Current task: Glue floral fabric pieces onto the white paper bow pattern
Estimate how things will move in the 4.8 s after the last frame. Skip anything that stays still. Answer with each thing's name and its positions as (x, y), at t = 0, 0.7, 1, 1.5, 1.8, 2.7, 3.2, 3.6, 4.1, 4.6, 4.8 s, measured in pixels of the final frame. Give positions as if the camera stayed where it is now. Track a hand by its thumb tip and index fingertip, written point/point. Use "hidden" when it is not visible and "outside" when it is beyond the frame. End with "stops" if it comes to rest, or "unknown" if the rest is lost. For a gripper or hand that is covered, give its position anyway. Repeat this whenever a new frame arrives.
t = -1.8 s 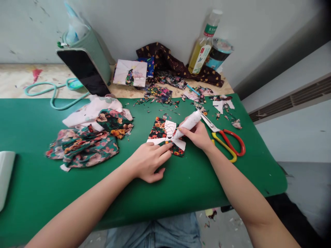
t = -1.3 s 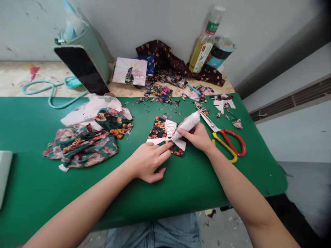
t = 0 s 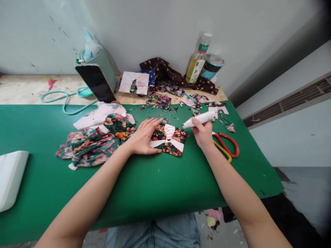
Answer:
white glue bottle: (200, 120) (209, 120) (193, 131) (192, 127) (212, 117) (200, 120) (195, 125) (198, 121) (193, 124) (189, 126) (188, 127)
floral card with white bow pattern: (169, 140) (167, 139) (165, 133) (168, 127) (178, 129) (169, 128) (168, 135) (172, 135) (168, 137) (163, 135) (163, 134)
left hand: (161, 152)/(162, 120) (159, 152)/(160, 122) (160, 148)/(157, 119) (164, 144)/(153, 116) (153, 131)/(151, 121) (152, 130)/(139, 111) (153, 132)/(144, 117) (160, 139)/(154, 131) (156, 138)/(152, 132) (131, 130)/(135, 125) (130, 130)/(134, 125)
right hand: (192, 117)/(196, 117) (202, 119)/(201, 118) (185, 138)/(183, 128) (182, 131)/(181, 126) (192, 115)/(193, 113) (184, 116)/(187, 111) (184, 118)/(181, 114) (185, 117)/(184, 115) (182, 121)/(183, 115) (178, 124)/(180, 120) (177, 124)/(179, 119)

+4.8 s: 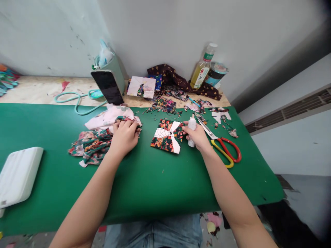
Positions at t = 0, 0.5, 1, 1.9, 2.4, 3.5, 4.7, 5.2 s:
white glue bottle: (192, 131) (191, 130) (192, 123) (195, 125) stops
dark fabric scrap with orange flowers: (129, 125) (128, 126) (140, 131) (170, 138) (173, 136) (189, 136) (183, 149) (182, 150)
left hand: (136, 132)/(140, 127) (136, 129)/(137, 130) (144, 130)/(143, 132) (168, 127)/(167, 128) (165, 125)/(159, 127) (188, 156)/(180, 154) (190, 161)/(192, 170) (195, 174)/(191, 184)
right hand: (181, 127)/(183, 123) (182, 128)/(182, 122) (192, 127)/(195, 115) (176, 138)/(183, 139) (184, 129)/(187, 135) (194, 122)/(195, 118) (172, 135)/(169, 135) (170, 134)/(169, 134)

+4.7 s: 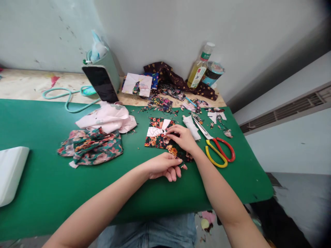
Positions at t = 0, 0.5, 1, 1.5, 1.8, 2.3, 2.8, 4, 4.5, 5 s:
dark fabric scrap with orange flowers: (178, 149) (178, 150) (177, 154) (176, 153) (175, 150) (164, 147) (170, 146) (178, 152) (183, 152) (184, 148)
left hand: (185, 161)/(187, 170) (189, 174)/(185, 184) (165, 167)/(171, 147) (168, 154)/(171, 142) (162, 137)/(165, 126) (163, 133)/(161, 125) (159, 140)/(167, 131) (176, 151)/(175, 138) (174, 152)/(175, 137) (174, 156)/(175, 131)
right hand: (168, 135)/(165, 135) (166, 133)/(164, 133) (166, 134)/(164, 134) (167, 131)/(166, 126) (174, 136)/(173, 121) (171, 146)/(168, 132) (178, 136)/(177, 122) (184, 146)/(186, 137) (182, 159)/(183, 156) (183, 140)/(180, 134)

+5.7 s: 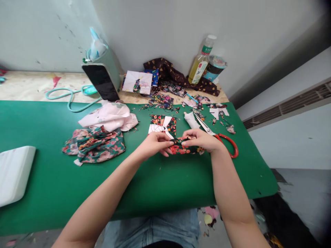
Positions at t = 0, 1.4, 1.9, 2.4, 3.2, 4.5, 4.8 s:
dark fabric scrap with orange flowers: (185, 147) (176, 139) stops
left hand: (180, 145)/(172, 144) (157, 131)/(160, 129) (158, 141)/(166, 132) (156, 136)/(161, 129) (155, 134)/(158, 128) (154, 135)/(164, 129) (158, 141)/(171, 135)
right hand: (181, 146)/(183, 144) (174, 131)/(178, 132) (173, 131)/(177, 133) (170, 133)/(172, 131) (169, 135)/(169, 134) (176, 131)/(178, 131) (175, 131)/(177, 131)

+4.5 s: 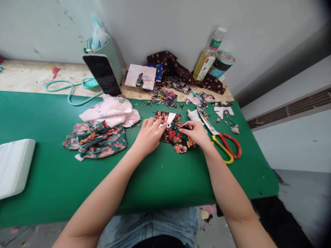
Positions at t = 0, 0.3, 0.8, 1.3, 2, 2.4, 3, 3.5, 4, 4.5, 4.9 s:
left hand: (157, 132)/(167, 126) (161, 138)/(174, 133) (171, 136)/(174, 121) (171, 127)/(170, 129) (173, 132)/(168, 128) (174, 135)/(176, 123) (169, 138)/(174, 126) (163, 134)/(168, 124) (164, 135)/(168, 124) (169, 142)/(177, 138) (171, 143)/(175, 141)
right hand: (179, 129)/(181, 129) (178, 129)/(180, 129) (181, 134)/(179, 123) (183, 130)/(184, 125) (179, 141)/(175, 131) (185, 132)/(188, 128) (182, 136)/(179, 134) (182, 134)/(173, 136) (184, 133)/(174, 132) (179, 133)/(174, 131) (178, 134)/(174, 131)

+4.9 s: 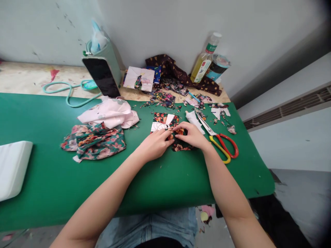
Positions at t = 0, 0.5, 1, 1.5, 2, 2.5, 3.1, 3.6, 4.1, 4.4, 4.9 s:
dark fabric scrap with orange flowers: (179, 140) (179, 140) (181, 140) (182, 138) (183, 139) (180, 137) (182, 147) (178, 145) (187, 141) (185, 140) (184, 139)
left hand: (169, 143)/(173, 141) (162, 140)/(169, 133) (163, 152)/(174, 140) (163, 155)/(175, 141) (169, 141)/(176, 126) (171, 143)/(168, 139) (171, 138)/(169, 129) (172, 134)/(169, 129) (171, 136)/(170, 134) (170, 132)/(169, 132) (166, 128)/(168, 126)
right hand: (176, 135)/(172, 132) (175, 136)/(171, 132) (175, 136)/(172, 132) (185, 120)/(179, 123) (184, 137)/(179, 124) (184, 131)/(184, 121) (188, 157)/(177, 144) (182, 146)/(183, 144) (186, 136)/(188, 133) (186, 135)/(188, 132) (190, 125)/(189, 130)

